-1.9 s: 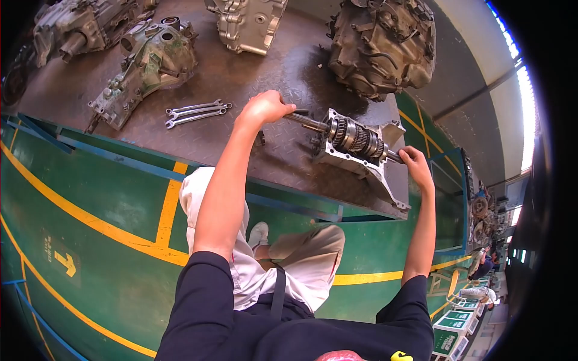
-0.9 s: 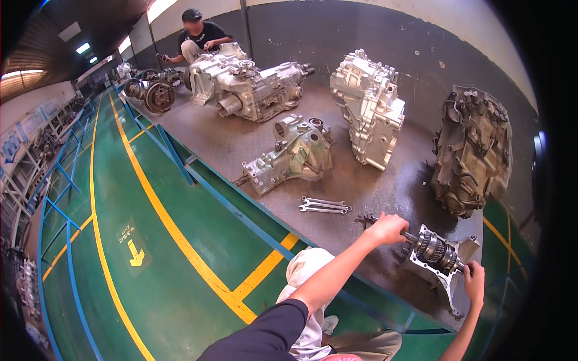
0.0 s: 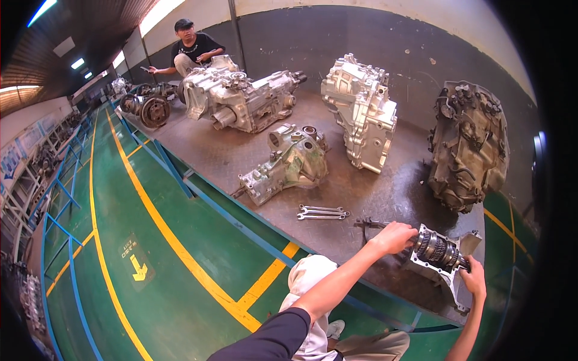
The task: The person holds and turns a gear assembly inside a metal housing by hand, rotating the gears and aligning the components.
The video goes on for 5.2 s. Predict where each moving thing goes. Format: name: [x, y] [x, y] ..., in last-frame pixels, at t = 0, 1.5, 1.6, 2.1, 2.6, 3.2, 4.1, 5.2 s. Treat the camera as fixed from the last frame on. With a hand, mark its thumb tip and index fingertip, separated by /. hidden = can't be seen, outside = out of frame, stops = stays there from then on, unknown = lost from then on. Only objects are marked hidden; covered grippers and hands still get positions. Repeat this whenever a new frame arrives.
left hand: [410, 245]/[411, 236] [387, 232]/[385, 231] [383, 228]/[381, 230] [385, 237]/[379, 230] [387, 233]/[382, 226] [386, 234]/[384, 231] [386, 234]/[389, 227] [384, 244]/[388, 226]
right hand: [462, 271]/[465, 261] [459, 275]/[466, 267] [459, 270]/[463, 266] [461, 274]/[463, 273] [463, 270]/[465, 268] [460, 274]/[465, 269] [455, 280]/[465, 260] [449, 286]/[469, 262]

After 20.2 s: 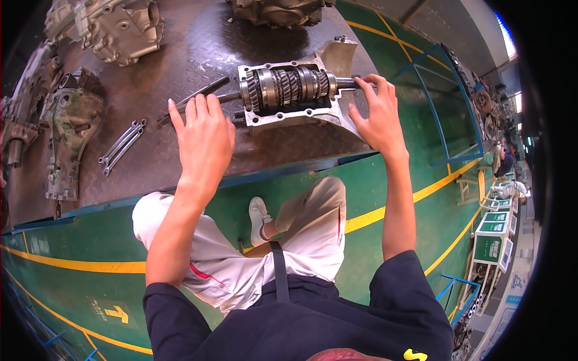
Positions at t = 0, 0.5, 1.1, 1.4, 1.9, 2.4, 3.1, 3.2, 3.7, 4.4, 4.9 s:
left hand: [224, 119]/[210, 97] [225, 106]/[213, 88] [228, 109]/[218, 86] [233, 109]/[224, 86] [239, 111]/[229, 88] [231, 110]/[222, 89] [235, 113]/[229, 92] [234, 115]/[228, 93] [237, 115]/[228, 93] [236, 117]/[229, 93] [229, 116]/[220, 92]
right hand: [353, 106]/[360, 79] [316, 82]/[324, 54] [255, 84]/[263, 61] [265, 125]/[269, 88] [255, 77]/[256, 55] [239, 62]/[254, 57] [254, 87]/[265, 64] [255, 103]/[264, 72] [261, 113]/[268, 79] [237, 57]/[254, 60] [239, 71]/[259, 58]

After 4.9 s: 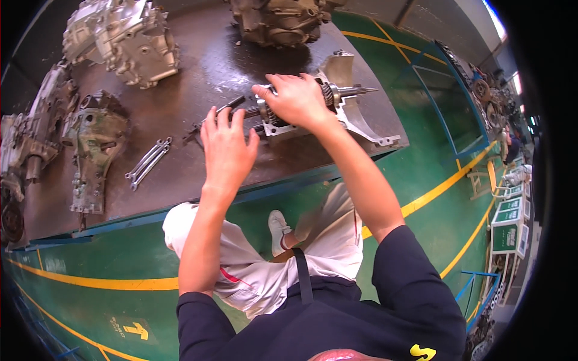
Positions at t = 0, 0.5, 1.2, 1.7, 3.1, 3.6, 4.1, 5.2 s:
left hand: [250, 131]/[240, 110] [253, 132]/[242, 111] [256, 134]/[245, 111] [253, 131]/[241, 108] [253, 132]/[240, 108] [254, 131]/[239, 107] [245, 129]/[229, 105] [242, 130]/[227, 107]
right hand: [256, 90]/[271, 78] [275, 141]/[287, 105] [272, 134]/[286, 95] [261, 100]/[284, 88] [274, 148]/[284, 103] [265, 114]/[274, 64] [270, 139]/[274, 89] [259, 124]/[267, 79]

